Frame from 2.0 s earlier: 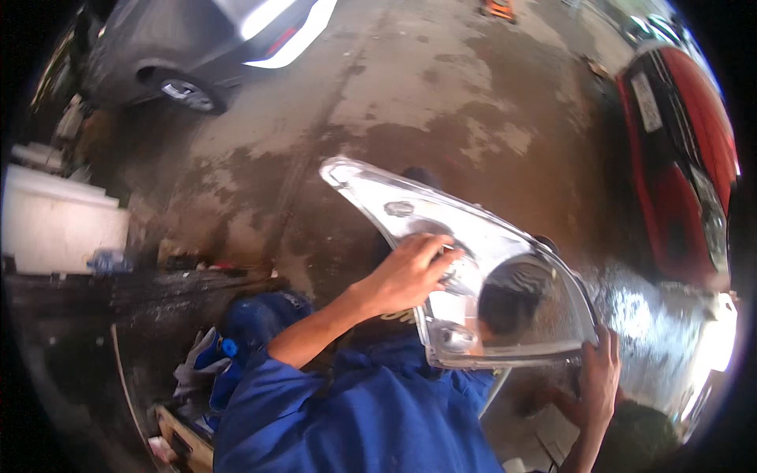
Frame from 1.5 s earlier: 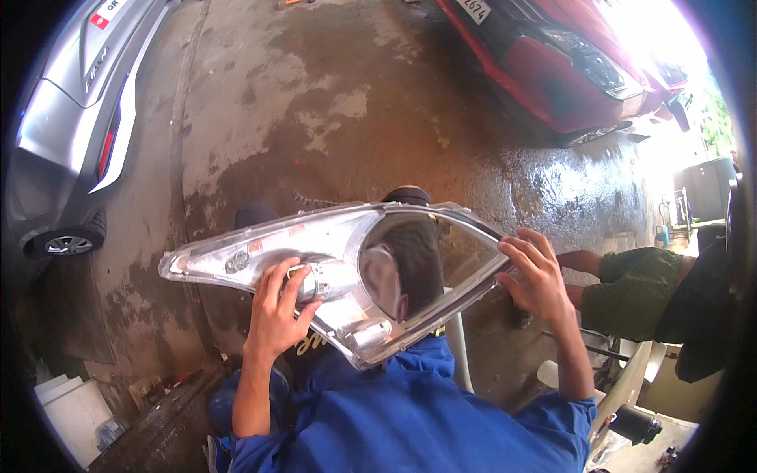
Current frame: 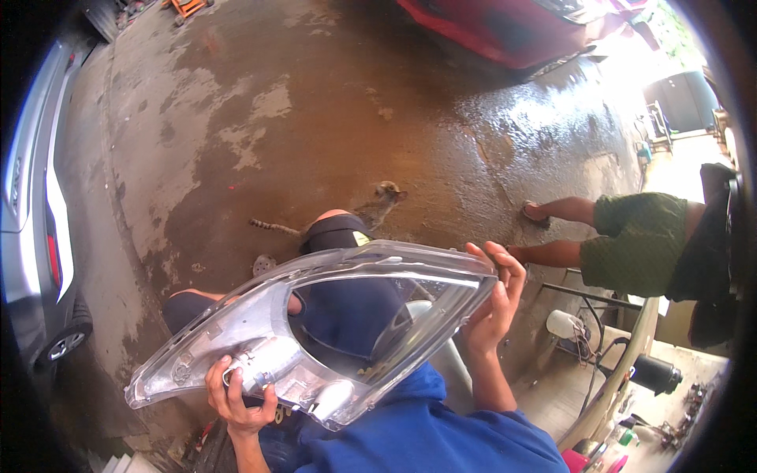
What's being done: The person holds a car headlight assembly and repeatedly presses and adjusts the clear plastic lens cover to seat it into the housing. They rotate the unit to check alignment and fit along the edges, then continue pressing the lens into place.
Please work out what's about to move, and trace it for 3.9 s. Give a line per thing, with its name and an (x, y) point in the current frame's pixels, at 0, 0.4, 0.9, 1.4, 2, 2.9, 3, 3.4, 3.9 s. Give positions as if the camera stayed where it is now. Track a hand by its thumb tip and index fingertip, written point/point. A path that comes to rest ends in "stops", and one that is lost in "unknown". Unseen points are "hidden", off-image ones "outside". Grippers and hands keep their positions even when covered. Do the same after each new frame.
left hand: (267, 386)/(237, 369) (264, 384)/(234, 366) (259, 386)/(231, 366) (257, 386)/(229, 366) (261, 376)/(239, 356) (263, 375)/(233, 346) (252, 378)/(222, 349) stops
right hand: (496, 284)/(498, 251) (477, 286)/(480, 251) (466, 286)/(473, 255) (468, 283)/(474, 268) (480, 261)/(482, 246) (492, 260)/(492, 245) (492, 260)/(491, 245) (493, 260)/(490, 244) (490, 262)/(482, 249)

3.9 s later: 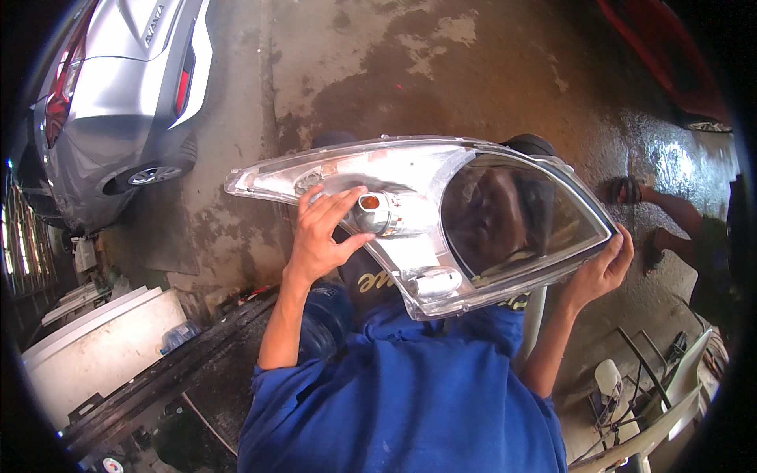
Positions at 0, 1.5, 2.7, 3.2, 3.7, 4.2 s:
left hand: (370, 237)/(363, 189) (395, 271)/(378, 244) (479, 207)/(518, 137) (528, 185)/(567, 183) (522, 181)/(569, 175) (414, 301)/(422, 267)
right hand: (621, 237)/(618, 225) (615, 254)/(614, 242) (602, 247)/(613, 250) (586, 250)/(601, 227) (585, 242)/(602, 224) (587, 236)/(613, 224)

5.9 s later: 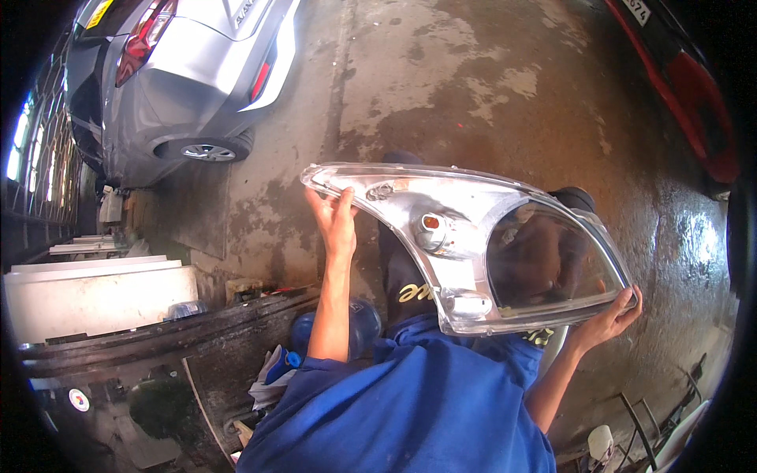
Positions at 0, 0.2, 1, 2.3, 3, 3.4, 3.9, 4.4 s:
left hand: (349, 188)/(310, 171) (342, 184)/(302, 166) (366, 206)/(358, 177) (439, 261)/(449, 226) (437, 260)/(446, 225) (436, 260)/(446, 225) (434, 259)/(439, 228) (434, 257)/(440, 227)
right hand: (629, 292)/(632, 286) (624, 288)/(634, 285) (618, 283)/(637, 283) (621, 289)/(628, 280) (622, 289)/(626, 281) (622, 285)/(625, 278) (618, 280)/(625, 273) (620, 278)/(625, 272)

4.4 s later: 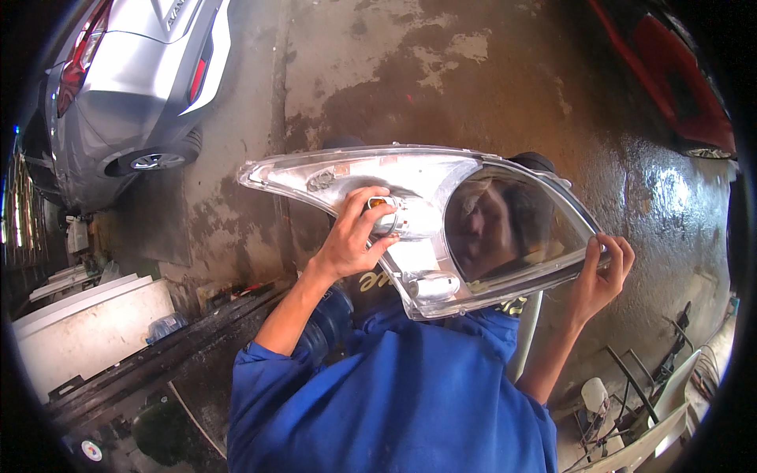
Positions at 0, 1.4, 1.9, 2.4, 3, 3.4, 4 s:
right hand: (594, 243)/(599, 237) (591, 237)/(604, 236) (591, 236)/(601, 239) (584, 239)/(601, 236) (575, 233)/(586, 235) (577, 229)/(586, 237) (575, 237)/(585, 243)

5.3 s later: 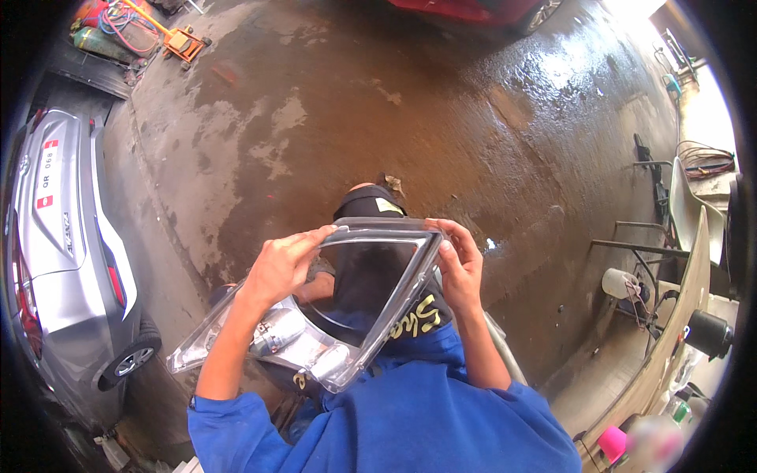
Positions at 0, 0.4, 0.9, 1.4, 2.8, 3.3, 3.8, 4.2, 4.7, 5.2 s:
left hand: (315, 255)/(331, 228) (306, 267)/(324, 228) (299, 267)/(324, 234) (294, 275)/(312, 246) (294, 317)/(322, 262) (297, 312)/(322, 253) (272, 315)/(283, 262) (280, 281)/(276, 251) (285, 262)/(278, 245) (282, 255)/(278, 240)
right hand: (441, 244)/(439, 219) (445, 242)/(432, 225) (419, 255)/(426, 238) (427, 271)/(448, 243) (440, 278)/(447, 265) (444, 272)/(449, 259) (444, 263)/(448, 249) (434, 233)/(435, 221) (427, 218)/(424, 210) (411, 205)/(419, 204)

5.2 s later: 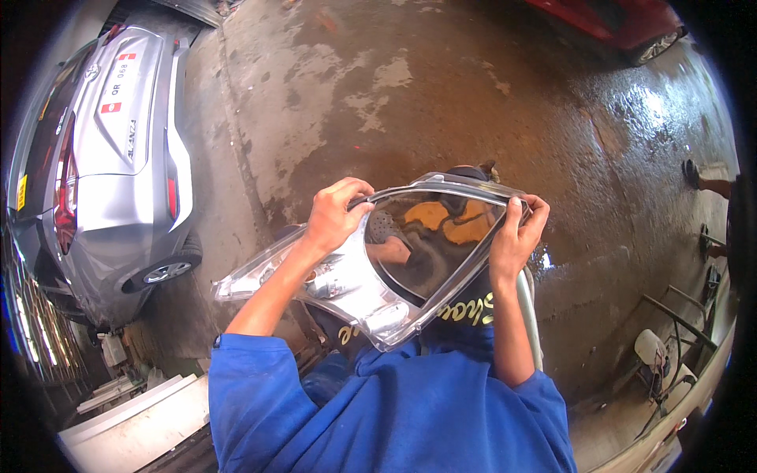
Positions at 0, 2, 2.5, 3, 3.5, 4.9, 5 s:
right hand: (515, 198)/(520, 199) (506, 181)/(513, 181) (511, 183)/(517, 184) (513, 183)/(518, 185) (516, 186)/(517, 185) (510, 181)/(513, 178) (509, 177)/(512, 174)

